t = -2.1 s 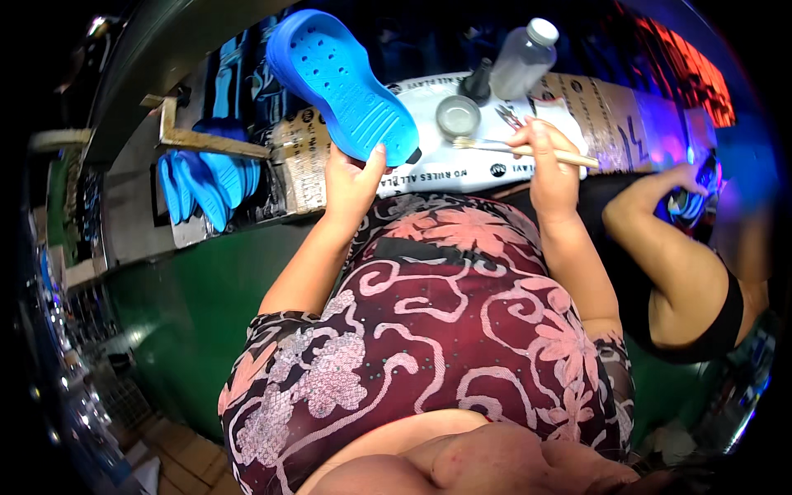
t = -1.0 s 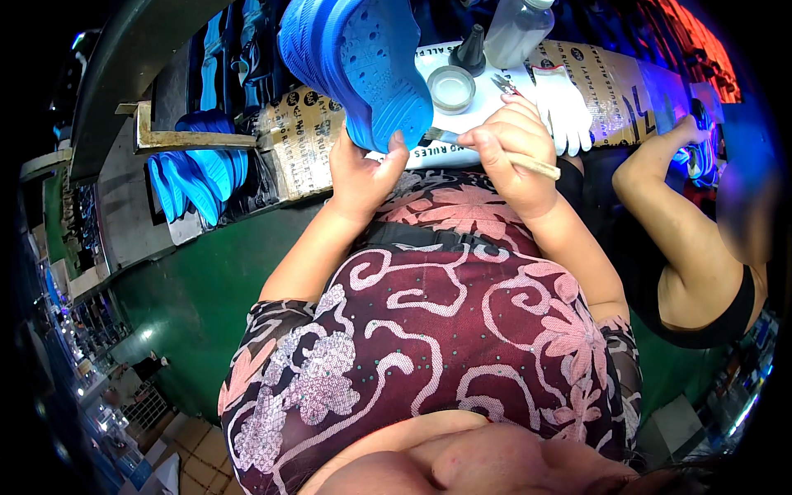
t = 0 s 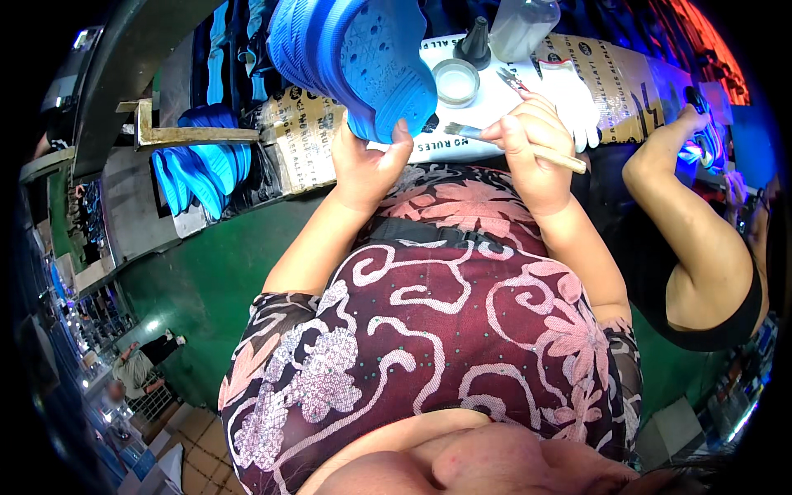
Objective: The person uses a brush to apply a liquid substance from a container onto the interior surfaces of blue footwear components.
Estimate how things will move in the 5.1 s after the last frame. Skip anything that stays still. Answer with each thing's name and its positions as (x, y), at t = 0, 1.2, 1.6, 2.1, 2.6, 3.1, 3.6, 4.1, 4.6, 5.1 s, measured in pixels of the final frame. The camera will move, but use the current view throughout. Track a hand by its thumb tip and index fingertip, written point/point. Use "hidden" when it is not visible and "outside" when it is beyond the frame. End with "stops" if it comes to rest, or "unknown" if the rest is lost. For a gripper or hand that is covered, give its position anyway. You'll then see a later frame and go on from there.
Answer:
wooden-handled brush: (515, 146) (559, 127) (454, 122) (372, 134) (381, 141) (378, 128) (381, 118) (438, 94) (429, 99) (469, 106)
blue shoe sole: (228, 161) (228, 161) (228, 161) (228, 161) (228, 161) (228, 161) (228, 161) (200, 152) (236, 219) (282, 132)
left hand: (402, 127)/(385, 101) (512, 101)/(495, 122) (436, 87)/(459, 111) (372, 117)/(391, 134) (381, 124)/(397, 142) (378, 110)/(399, 127) (367, 131)/(389, 121) (225, 167)/(234, 162) (257, 252)/(265, 239) (306, 175)/(315, 166)
right hand: (499, 119)/(497, 137) (581, 124)/(551, 114) (445, 151)/(447, 80) (292, 442)/(204, 295) (371, 453)/(249, 392) (539, 266)/(538, 209) (383, 125)/(364, 100) (450, 86)/(428, 84) (444, 92)/(423, 94) (484, 92)/(457, 96)

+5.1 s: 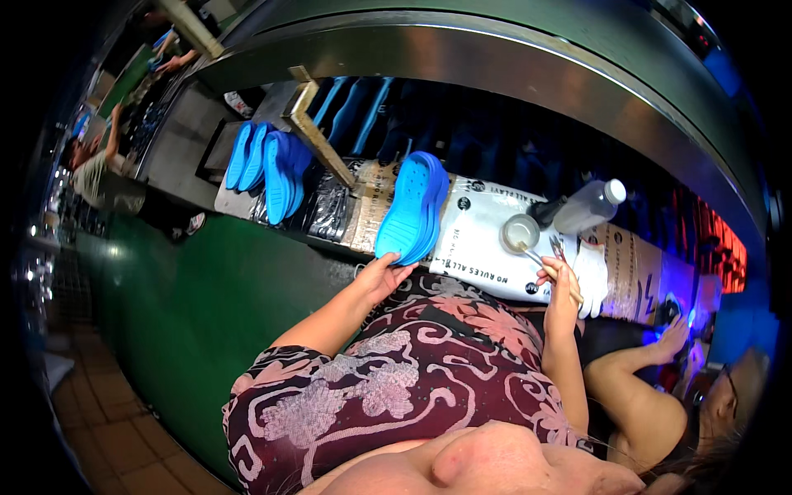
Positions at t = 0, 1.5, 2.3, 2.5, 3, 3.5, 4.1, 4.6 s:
wooden-handled brush: (551, 272) (547, 244) (539, 280) (540, 282) (545, 284) (537, 290) (553, 306) (571, 298)
blue shoe sole: (408, 210) (415, 214) (480, 185) (479, 188) (477, 192) (481, 198) (510, 248) (499, 170)
left hand: (395, 253)/(400, 249) (386, 232)/(398, 225) (483, 246)/(476, 216) (480, 248)/(477, 220) (475, 251)/(474, 224) (479, 255)/(482, 232) (489, 265)/(495, 236) (480, 230)/(484, 185)
right hand: (565, 268)/(545, 262) (540, 233)/(539, 235) (537, 267)/(527, 270) (539, 267)/(531, 272) (538, 270)/(535, 274) (529, 276)/(528, 282) (525, 276)/(528, 280) (571, 282)/(558, 288)

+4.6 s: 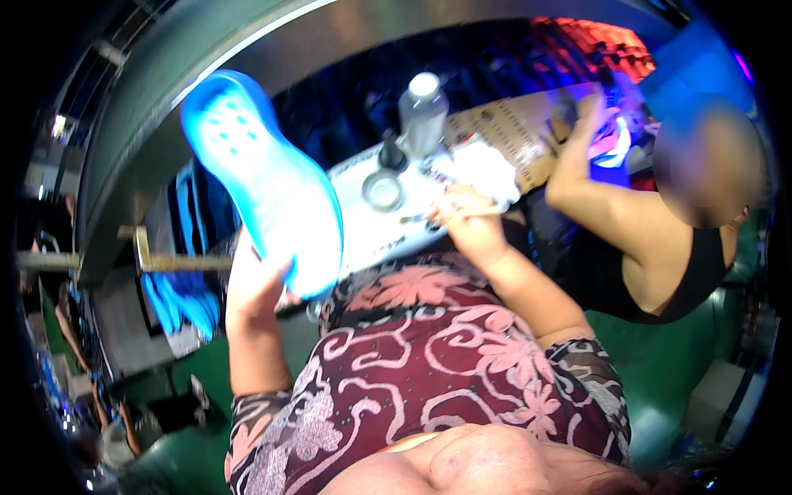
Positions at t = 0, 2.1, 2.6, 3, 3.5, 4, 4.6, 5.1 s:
wooden-handled brush: (455, 214) (412, 215) (431, 217) (430, 216) (402, 207) (368, 239) (378, 237) (371, 239)
blue shoe sole: hidden (236, 332) (244, 265) (235, 268) (218, 239) (257, 192) (263, 199) (265, 203)
left hand: (287, 246)/(280, 199) (239, 365)/(238, 345) (246, 299)/(241, 295) (228, 301)/(223, 305) (266, 255)/(254, 241) (304, 244)/(287, 225) (304, 251)/(289, 232) (308, 249)/(294, 234)
right hand: (440, 202)/(436, 215) (406, 196)/(403, 212) (424, 197)/(420, 213) (422, 196)/(418, 214) (392, 184)/(385, 205) (346, 231)/(358, 237) (354, 229)/(363, 235) (352, 230)/(358, 241)

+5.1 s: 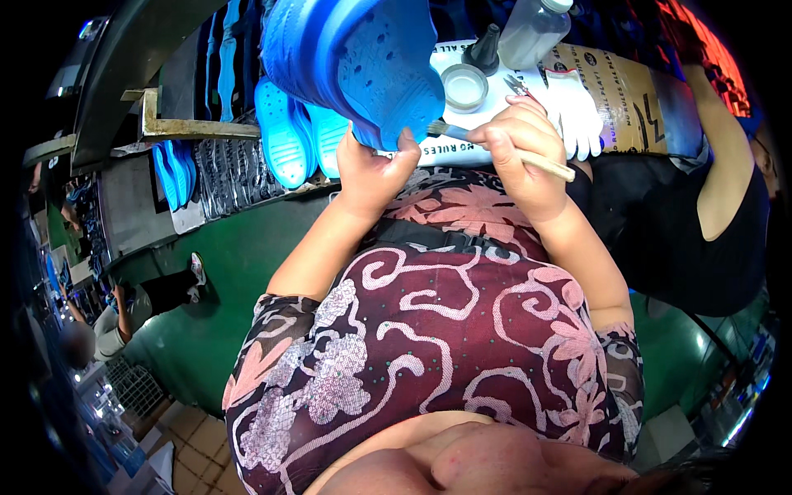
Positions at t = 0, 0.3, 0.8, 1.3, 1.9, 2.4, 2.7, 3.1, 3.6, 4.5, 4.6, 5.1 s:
wooden-handled brush: (504, 148) (512, 151) (545, 150) hidden hidden (524, 139) (495, 119) (451, 72) (454, 72) (469, 71) (473, 71) (430, 123)
blue shoe sole: (359, 68) (344, 66) (305, 42) (634, 42) hidden hidden hidden hidden hidden hidden hidden hidden
blue shoe sole: (327, 134) (327, 134) (327, 134) (327, 134) (327, 134) (327, 134) (327, 134) (327, 134) (277, 122) (262, 106) (266, 94) (303, 58)
left hand: (406, 132)/(396, 111) (401, 128)/(387, 107) (388, 112)/(369, 84) (593, 55)/(609, 42) unknown
right hand: (490, 131)/(483, 144) (496, 126)/(493, 141) (540, 121)/(524, 138) (562, 124)/(544, 134) (549, 121)/(530, 129) (532, 115)/(511, 129) (502, 93)/(483, 110) (437, 62)/(440, 67) (435, 61)/(440, 67) (454, 54)/(448, 64) (473, 50)/(458, 62) (412, 103)/(410, 115)

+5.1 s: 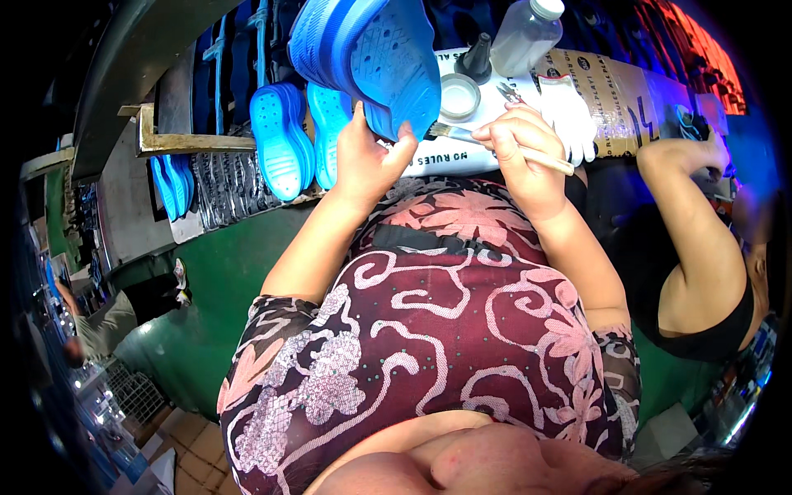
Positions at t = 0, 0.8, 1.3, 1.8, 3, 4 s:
wooden-handled brush: (505, 147) (506, 154) (492, 167) (524, 182) (554, 161) (512, 152)
blue shoe sole: (371, 64) (376, 75) (378, 78) (451, 111) hidden hidden
left hand: (407, 128)/(389, 96) (410, 136)/(393, 103) (416, 140)/(406, 105) (433, 147)/(424, 110) unknown
right hand: (493, 128)/(484, 137) (484, 138)/(489, 145) (469, 155)/(480, 159) (466, 151)/(477, 153) (553, 138)/(540, 149) (505, 129)/(496, 144)

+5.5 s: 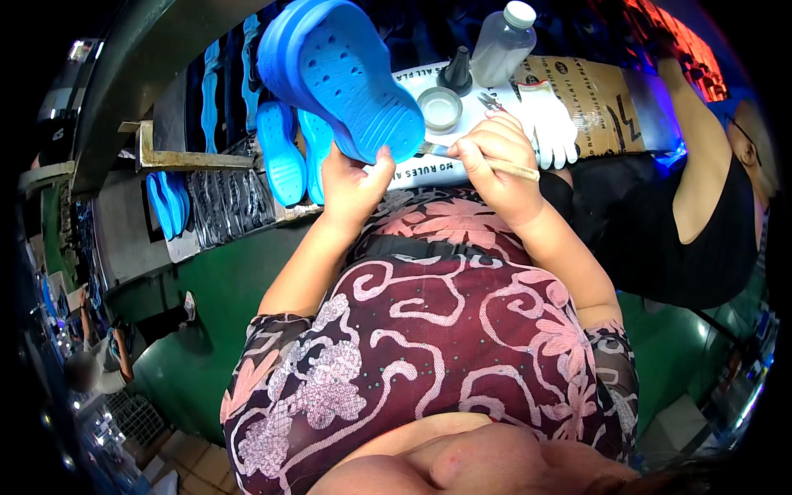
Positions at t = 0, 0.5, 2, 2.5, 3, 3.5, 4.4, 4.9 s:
wooden-handled brush: (480, 160) (481, 160) (481, 160) (532, 158) (529, 158) (511, 152) (494, 148) (497, 140)
blue shoe sole: (346, 84) (351, 89) (347, 97) (310, 61) hidden hidden hidden hidden
blue shoe sole: (317, 151) (317, 151) (317, 151) (317, 151) (317, 151) (317, 151) (309, 149) (299, 117)
left hand: (386, 149)/(372, 124) (385, 155)/(370, 125) (391, 149)/(378, 132) (345, 135)/(323, 83) unknown
right hand: (462, 143)/(463, 155) (462, 145)/(464, 155) (465, 141)/(465, 153) (520, 137)/(506, 150) (531, 138)/(516, 148) (508, 133)/(492, 142) (494, 126)/(479, 142) (493, 117)/(477, 133)

